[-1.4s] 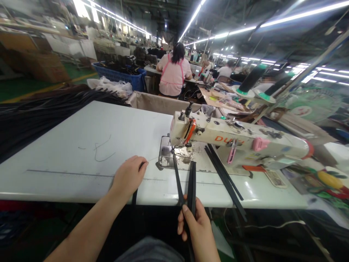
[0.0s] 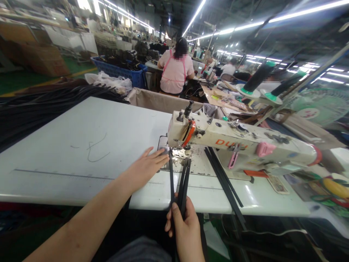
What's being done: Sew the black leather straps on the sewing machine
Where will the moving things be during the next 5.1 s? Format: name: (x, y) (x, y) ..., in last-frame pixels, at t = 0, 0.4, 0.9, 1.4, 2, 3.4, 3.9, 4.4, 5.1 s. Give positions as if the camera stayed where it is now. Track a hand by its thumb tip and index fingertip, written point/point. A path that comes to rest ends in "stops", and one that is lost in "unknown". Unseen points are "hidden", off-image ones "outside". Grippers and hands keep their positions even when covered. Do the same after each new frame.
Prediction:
black leather strap: (172, 182) (172, 182) (172, 181) (172, 181) (171, 195) stops
bunch of black leather straps: (183, 191) (183, 190) (183, 189) (184, 189) (202, 179) hidden hidden hidden (203, 184)
left hand: (154, 165)/(170, 160) (156, 165)/(171, 160) (156, 164)/(170, 159) (157, 164)/(170, 159) (154, 164)/(171, 159) (158, 162)/(169, 161) (163, 163)/(170, 161) (163, 163)/(171, 159) (148, 164)/(165, 158)
right hand: (172, 198)/(174, 197) (173, 199)/(173, 198) (172, 196)/(173, 196) (173, 194)/(174, 195) (197, 186)/(201, 177) (178, 151)/(177, 148) (178, 149)/(177, 147) (179, 149)/(179, 151) (250, 206)/(249, 207)

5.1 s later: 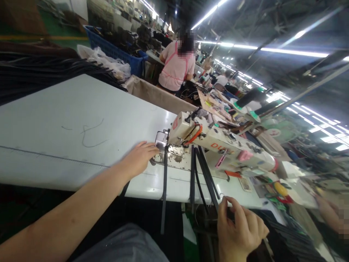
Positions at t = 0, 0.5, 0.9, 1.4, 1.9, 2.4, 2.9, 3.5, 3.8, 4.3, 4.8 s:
black leather strap: (165, 188) (165, 188) (164, 185) (165, 170) (166, 158) (161, 123) (158, 122) (157, 125) (151, 138) (151, 156) (150, 157)
bunch of black leather straps: (193, 178) (193, 178) (194, 177) (194, 176) (193, 174) (192, 172) (192, 170) (192, 169) (192, 171) (178, 194) (174, 183)
left hand: (144, 157)/(161, 153) (148, 159)/(165, 158) (159, 163)/(166, 158) (153, 162)/(166, 157) (155, 162)/(167, 157) (154, 162)/(167, 157) (160, 161)/(167, 153) (143, 142)/(147, 132) (148, 134)/(150, 130) (163, 141)/(163, 138) (165, 141)/(163, 140)
right hand: (229, 198)/(229, 198) (208, 199)/(207, 199) (192, 190)/(190, 186) (196, 183)/(199, 178) (192, 179)/(198, 173) (192, 178)/(195, 175) (194, 180)/(194, 179) (196, 182)/(192, 182) (194, 182)/(192, 180) (177, 200)/(172, 201) (168, 183)/(169, 185)

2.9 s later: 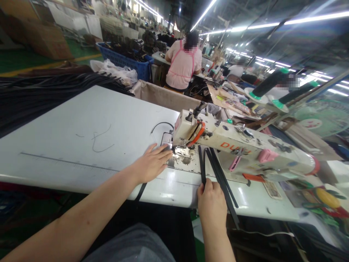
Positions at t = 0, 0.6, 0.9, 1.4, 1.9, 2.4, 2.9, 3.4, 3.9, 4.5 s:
black leather strap: (161, 123) (159, 126) (156, 139) (158, 158) (156, 159) (156, 162) (156, 159) (151, 159) (158, 171) (160, 171)
bunch of black leather straps: (203, 172) (203, 171) (202, 173) (186, 199) (181, 187) (181, 184) (182, 183) (182, 184) (181, 192) (183, 197)
black leather strap: hidden hidden hidden hidden (172, 179) (173, 176) (173, 176) (173, 175) (172, 164) (173, 153)
left hand: (166, 163)/(173, 155) (148, 145)/(151, 134) (153, 136)/(155, 132) (169, 142)/(170, 139) (172, 142)/(170, 141) (171, 140)/(170, 140) (169, 138)/(169, 139) (166, 130)/(165, 138) (169, 160)/(172, 159) (169, 161)/(172, 157)
right hand: (205, 184)/(204, 183) (208, 186)/(203, 186) (205, 186)/(202, 184) (183, 207)/(180, 207) (173, 187)/(176, 189) (174, 182)/(175, 187) (174, 181)/(176, 185) (174, 183)/(175, 186) (176, 189)/(173, 190) (181, 207)/(176, 212)

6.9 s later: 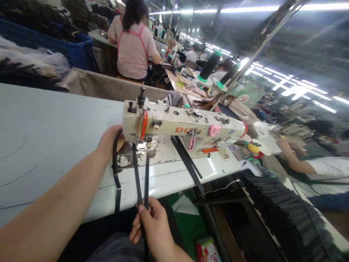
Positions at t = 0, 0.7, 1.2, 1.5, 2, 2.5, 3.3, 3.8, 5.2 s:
black leather strap: (116, 175) (121, 174) (123, 174) (123, 173) (126, 173) (124, 173) (121, 172) (110, 175) (120, 174)
bunch of black leather straps: (147, 193) (149, 194) (151, 196) (151, 195) (146, 193) (138, 187) (138, 184) (139, 182) hidden
black leather strap: (137, 182) (136, 168) (135, 153) (134, 152) hidden hidden hidden hidden hidden
left hand: (130, 134)/(130, 133) (129, 158)/(135, 154) (131, 158)/(136, 155) (131, 158)/(136, 154) (128, 158)/(135, 152) (133, 138)/(135, 132) (129, 136)/(133, 135) (123, 127)/(124, 129) (134, 166)/(133, 150)
right hand: (141, 201)/(139, 208) (143, 192)/(141, 196) (151, 199)/(143, 211) (151, 200)/(144, 210) (145, 204)/(146, 196) (139, 197)/(141, 185) (137, 191)/(140, 182) (139, 193)/(143, 182) (145, 198)/(147, 187)

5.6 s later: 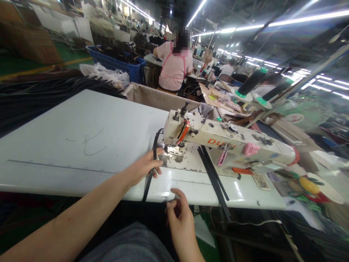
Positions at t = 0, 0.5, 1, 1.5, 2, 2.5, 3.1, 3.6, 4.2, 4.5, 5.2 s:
black leather strap: (152, 169) (144, 165) (132, 182) (135, 192) (134, 208) (145, 197) (146, 194) (147, 193) (146, 192) (145, 192) (141, 192)
left hand: (164, 162)/(164, 151) (147, 180)/(143, 166) (123, 197)/(131, 197) (126, 211)/(133, 205) (124, 210)/(125, 212) (113, 189)/(109, 190) (114, 186)/(110, 189) (117, 181)/(111, 184) (116, 181)/(111, 184) (113, 181)/(109, 184) (99, 178)/(97, 181)
right hand: (168, 200)/(171, 191) (162, 199)/(159, 197) (139, 194)/(136, 195) (139, 179)/(139, 187) (142, 210)/(139, 211) (176, 203)/(173, 201) (177, 200)/(175, 198) (177, 201)/(175, 199) (176, 201)/(174, 199) (177, 200)/(175, 198) (178, 199)/(176, 197)

